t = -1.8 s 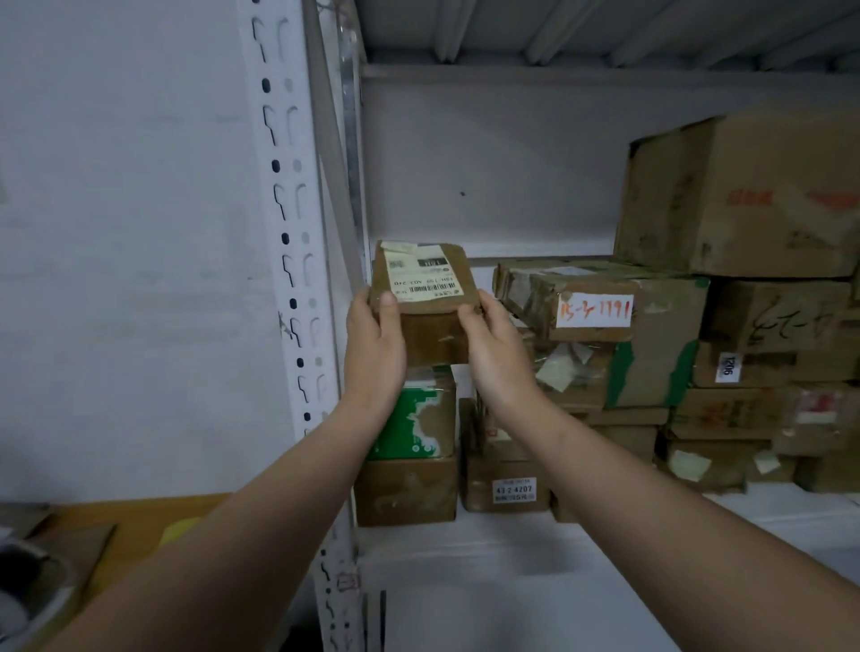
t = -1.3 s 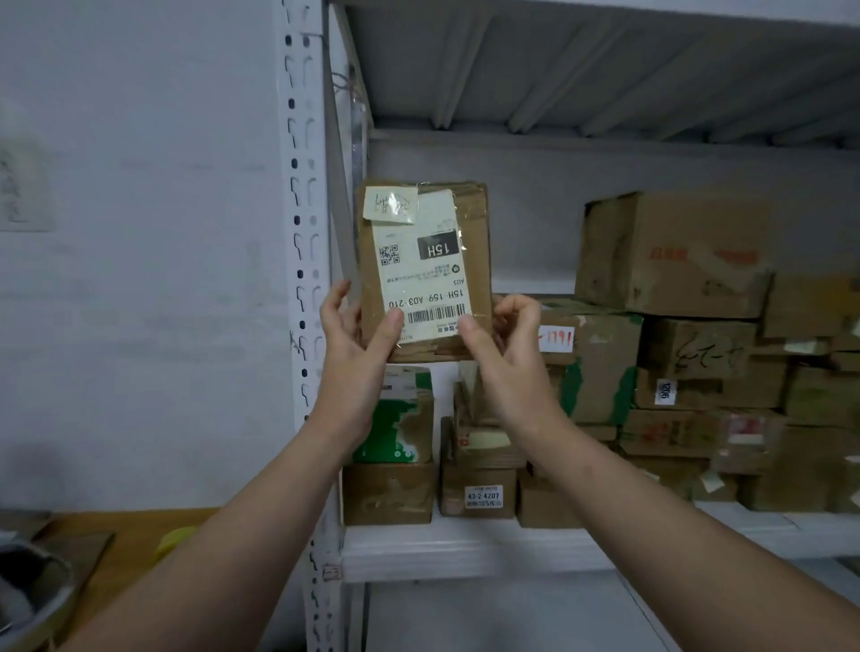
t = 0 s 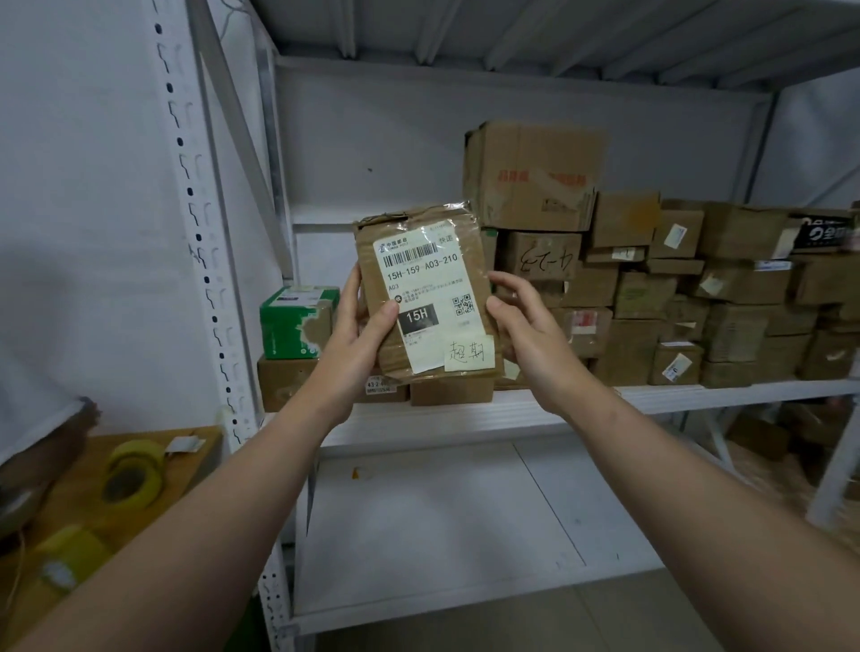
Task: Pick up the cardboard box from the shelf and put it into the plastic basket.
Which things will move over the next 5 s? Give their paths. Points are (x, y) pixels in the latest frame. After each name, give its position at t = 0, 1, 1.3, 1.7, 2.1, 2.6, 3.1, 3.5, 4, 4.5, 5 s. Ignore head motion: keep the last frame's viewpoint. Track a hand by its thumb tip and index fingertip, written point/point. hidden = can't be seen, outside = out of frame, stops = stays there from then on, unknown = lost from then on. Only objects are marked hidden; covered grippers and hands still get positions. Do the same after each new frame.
small brown cardboard box with 15H label: (426, 296) (608, 403) (706, 435) outside outside outside outside outside outside outside outside
left hand: (395, 304)/(366, 260) (574, 405)/(564, 364) (668, 432)/(665, 395) outside outside outside outside outside outside outside outside
right hand: (486, 300)/(482, 274) (659, 413)/(656, 395) (752, 454)/(760, 439) outside outside outside outside outside outside outside outside

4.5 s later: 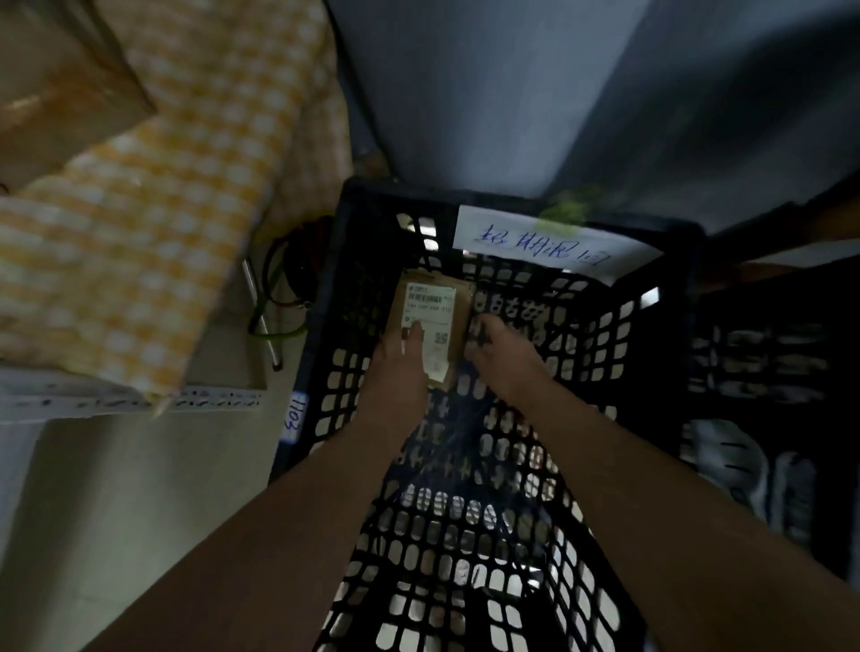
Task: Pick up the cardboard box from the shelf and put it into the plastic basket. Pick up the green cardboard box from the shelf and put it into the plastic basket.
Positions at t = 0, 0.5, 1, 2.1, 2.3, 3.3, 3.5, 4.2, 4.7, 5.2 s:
left hand: (416, 369)/(412, 318) (283, 342)/(230, 181) unknown
right hand: (467, 340)/(476, 315) (455, 272)/(475, 160) unknown

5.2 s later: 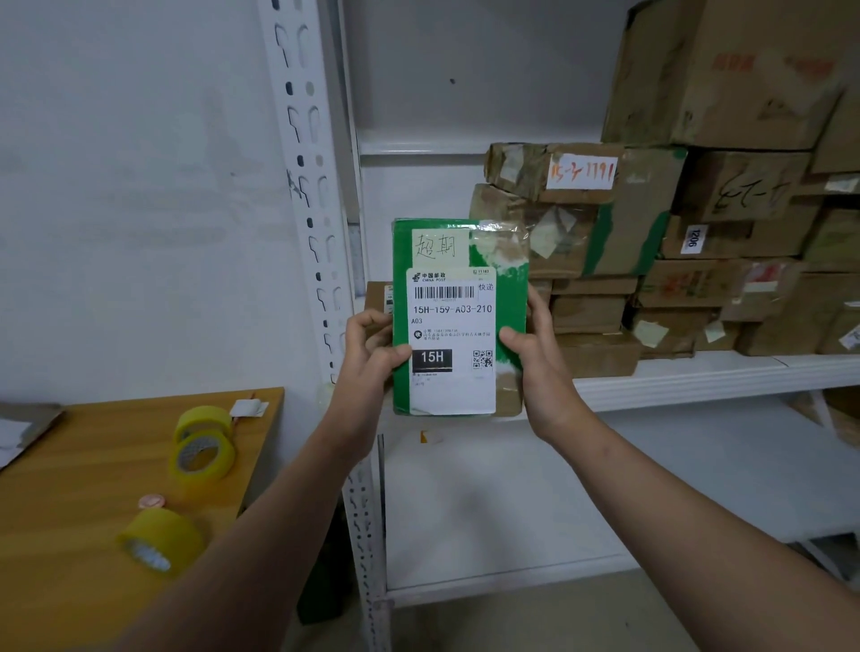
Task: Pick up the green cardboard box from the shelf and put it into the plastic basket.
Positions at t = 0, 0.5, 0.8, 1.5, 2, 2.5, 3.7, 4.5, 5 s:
green cardboard box: (460, 317) (534, 397) (718, 458) outside outside outside outside outside outside
left hand: (407, 352)/(394, 325) (484, 423)/(481, 410) (673, 479)/(666, 451) outside outside outside outside outside outside
right hand: (501, 333)/(505, 275) (578, 415)/(582, 365) (794, 486)/(782, 441) outside outside outside outside outside outside

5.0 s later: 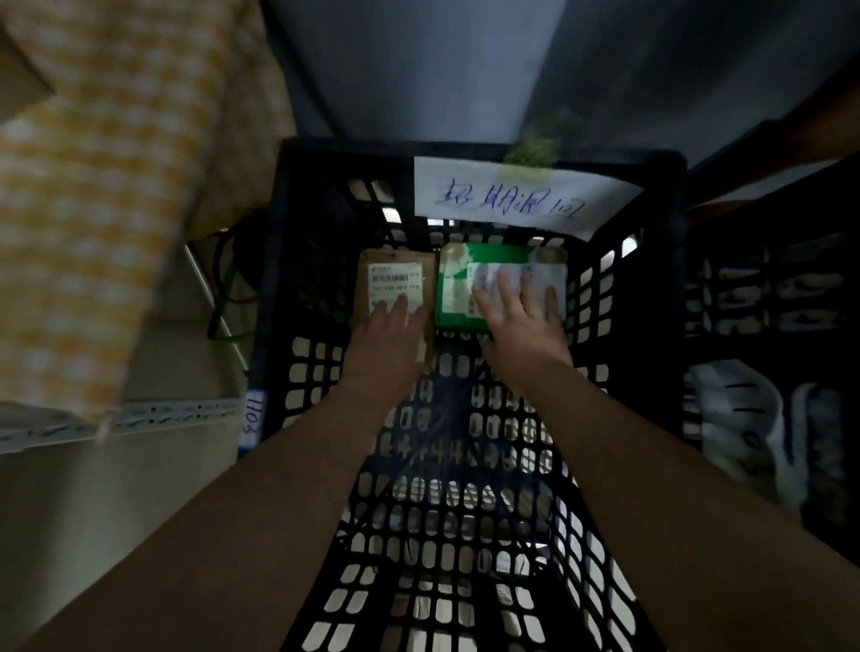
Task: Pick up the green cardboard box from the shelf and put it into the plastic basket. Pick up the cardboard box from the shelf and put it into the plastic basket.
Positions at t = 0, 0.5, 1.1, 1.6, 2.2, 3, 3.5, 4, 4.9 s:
left hand: (427, 359)/(421, 298) (159, 150)/outside unknown
right hand: (487, 329)/(480, 273) (445, 180)/(461, 2) unknown

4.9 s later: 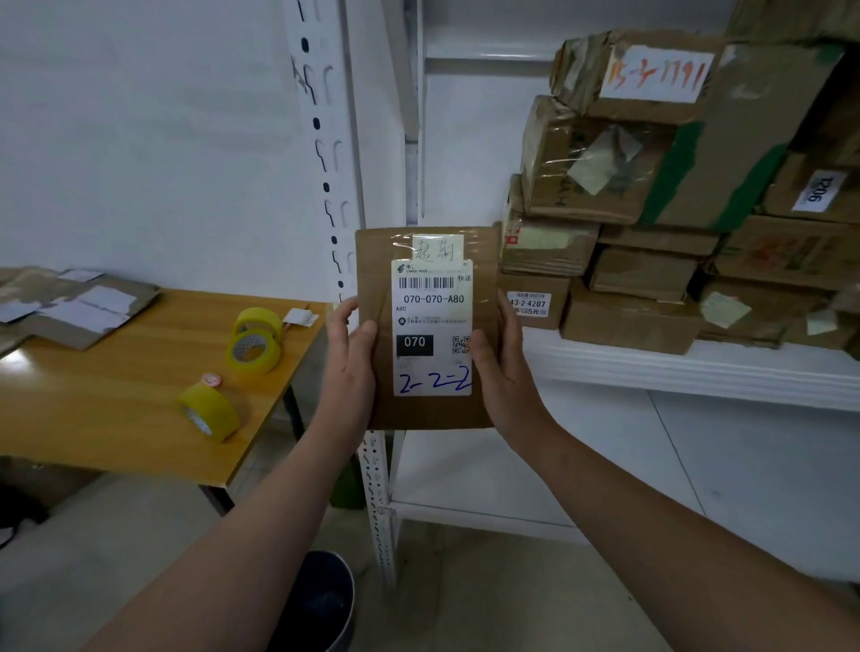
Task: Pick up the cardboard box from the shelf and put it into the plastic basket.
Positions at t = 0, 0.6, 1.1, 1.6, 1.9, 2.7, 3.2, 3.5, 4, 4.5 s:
brown cardboard box with 070 label: (430, 328) (453, 363) (468, 404) (631, 533) outside outside outside outside outside outside
left hand: (369, 318)/(366, 295) (389, 348)/(383, 322) (403, 390)/(408, 356) (572, 508)/(556, 455) outside/(859, 553) outside outside outside outside outside
right hand: (470, 335)/(473, 302) (502, 361)/(509, 322) (517, 414)/(532, 374) (685, 568)/(725, 515) outside outside outside outside outside outside

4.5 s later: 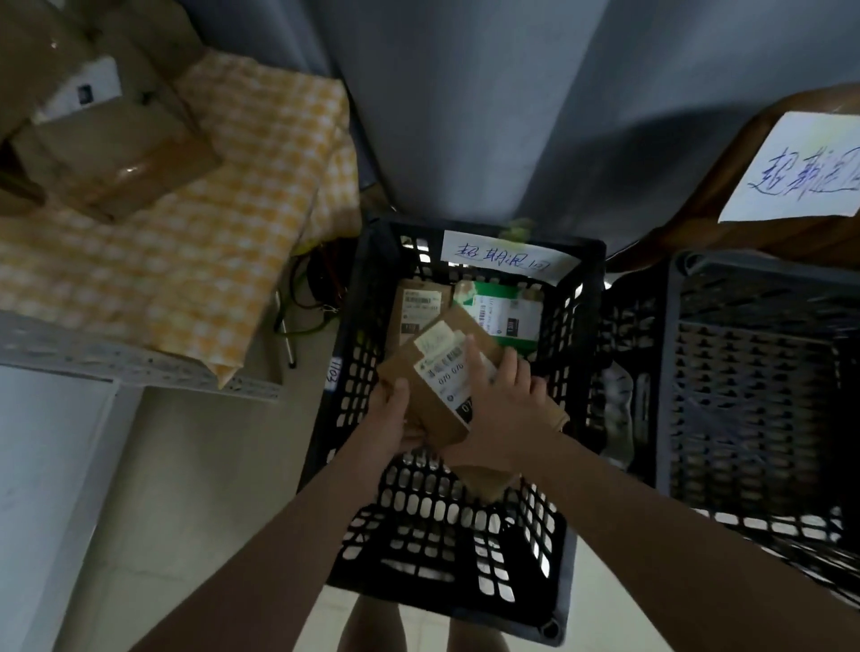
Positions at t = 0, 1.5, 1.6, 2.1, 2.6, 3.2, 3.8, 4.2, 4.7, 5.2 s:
brown cardboard box with 070 label: (464, 401) (402, 411) (401, 411) (403, 410) (403, 410) (403, 410) hidden hidden hidden hidden
left hand: (405, 378)/(400, 369) (406, 473)/(397, 421) (399, 485)/(415, 437) (398, 461)/(410, 415) (312, 459)/(294, 415) unknown
right hand: (433, 455)/(468, 331) (422, 425)/(436, 401) (421, 422)/(440, 390) (461, 425)/(448, 391) (420, 418)/(415, 391) unknown

